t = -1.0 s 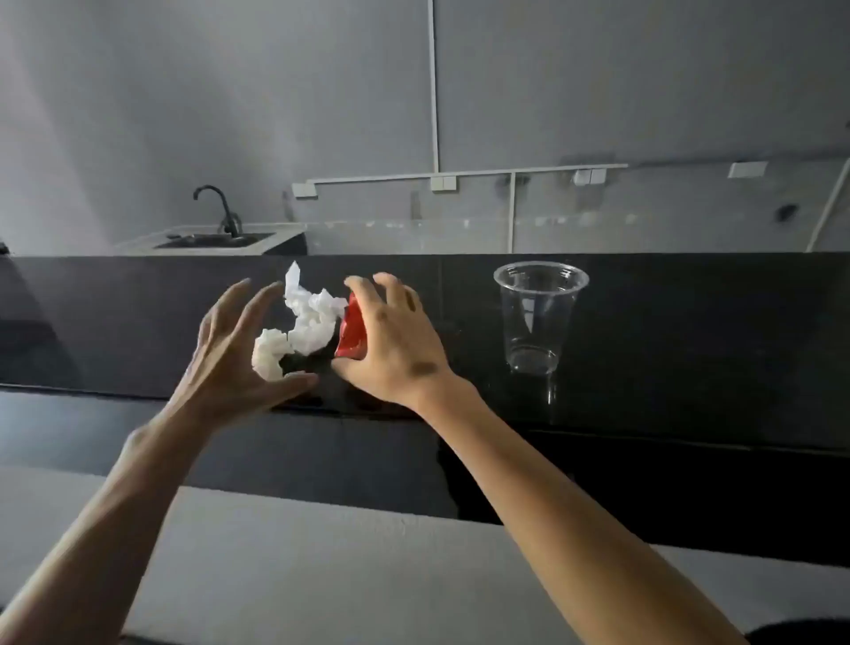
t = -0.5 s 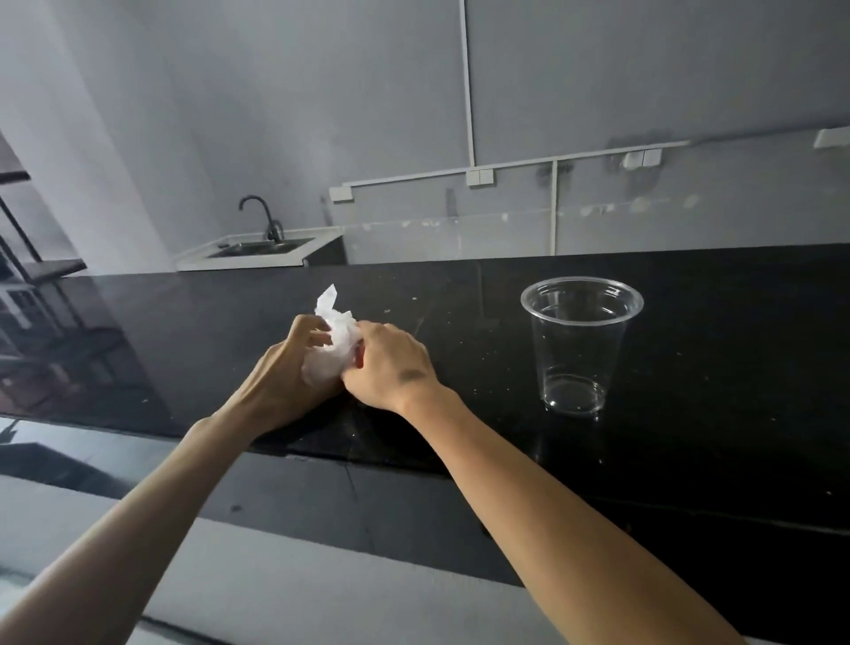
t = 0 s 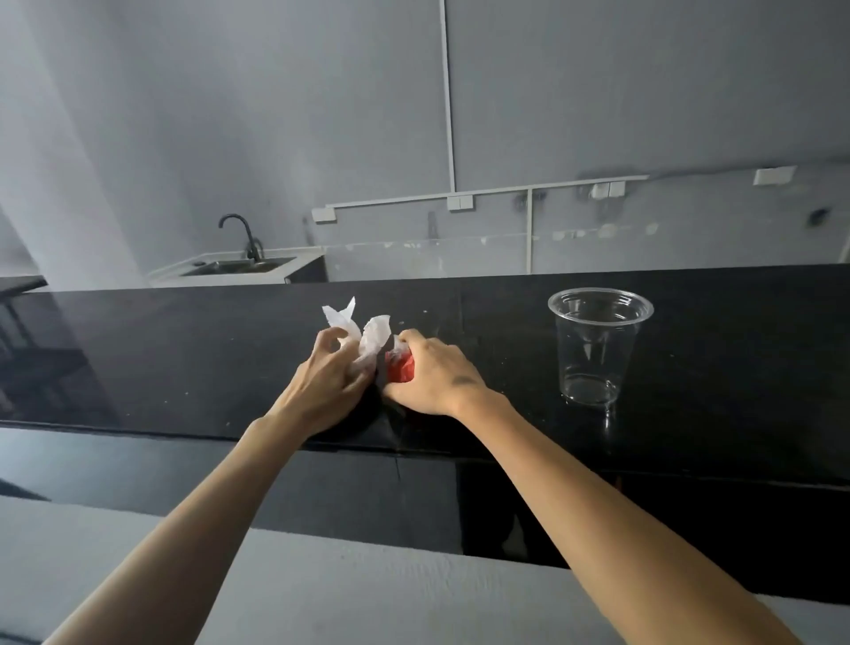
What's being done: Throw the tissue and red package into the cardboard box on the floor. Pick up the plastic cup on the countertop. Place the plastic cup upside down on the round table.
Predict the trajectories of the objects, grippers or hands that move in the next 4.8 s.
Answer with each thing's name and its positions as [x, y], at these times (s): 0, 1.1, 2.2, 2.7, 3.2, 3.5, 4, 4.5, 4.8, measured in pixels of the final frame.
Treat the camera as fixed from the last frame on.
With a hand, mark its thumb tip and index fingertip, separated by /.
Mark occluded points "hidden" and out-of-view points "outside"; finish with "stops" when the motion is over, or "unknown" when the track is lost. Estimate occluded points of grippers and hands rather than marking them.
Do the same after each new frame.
crumpled white tissue: [356, 336] outside outside stops
red plastic package: [400, 363] outside outside stops
clear plastic cup: [596, 346] [596, 346] [596, 346] [596, 346] [596, 346] [596, 346] [681, 397] hidden hidden
left hand: [367, 367]/[358, 367] outside outside unknown
right hand: [387, 388]/[401, 341] outside outside unknown

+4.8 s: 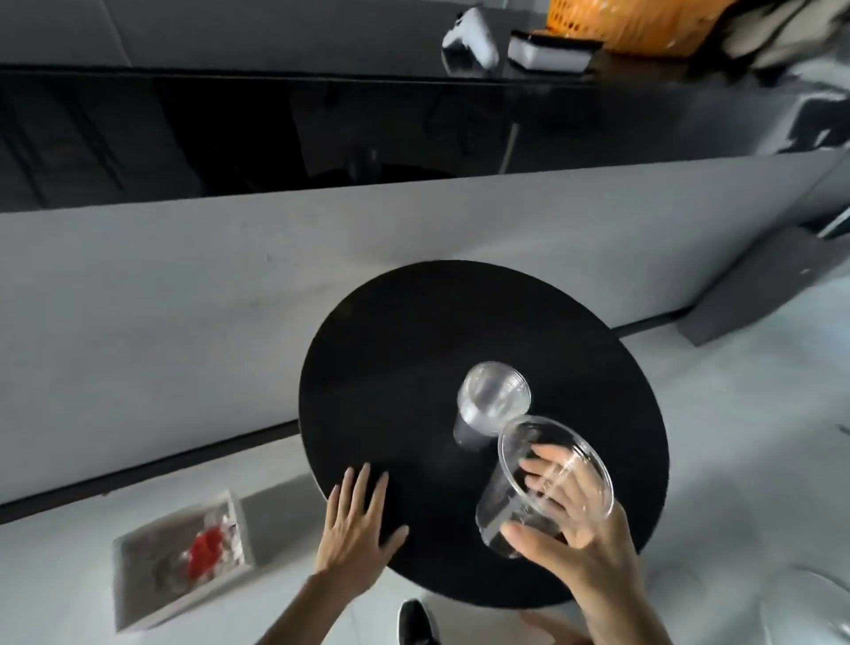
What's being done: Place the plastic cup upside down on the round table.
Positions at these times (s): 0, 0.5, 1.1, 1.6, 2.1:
clear plastic cup: [542, 485] [538, 361] [505, 376] [501, 387] [501, 391]
left hand: [409, 515]/[382, 480] [428, 515]/[390, 480] [428, 515]/[389, 479] [430, 514]/[392, 478] [527, 417]/[486, 376]
right hand: [501, 562]/[520, 455] [517, 402]/[526, 348] [499, 408]/[495, 358] [497, 414]/[492, 361] [502, 423]/[494, 366]

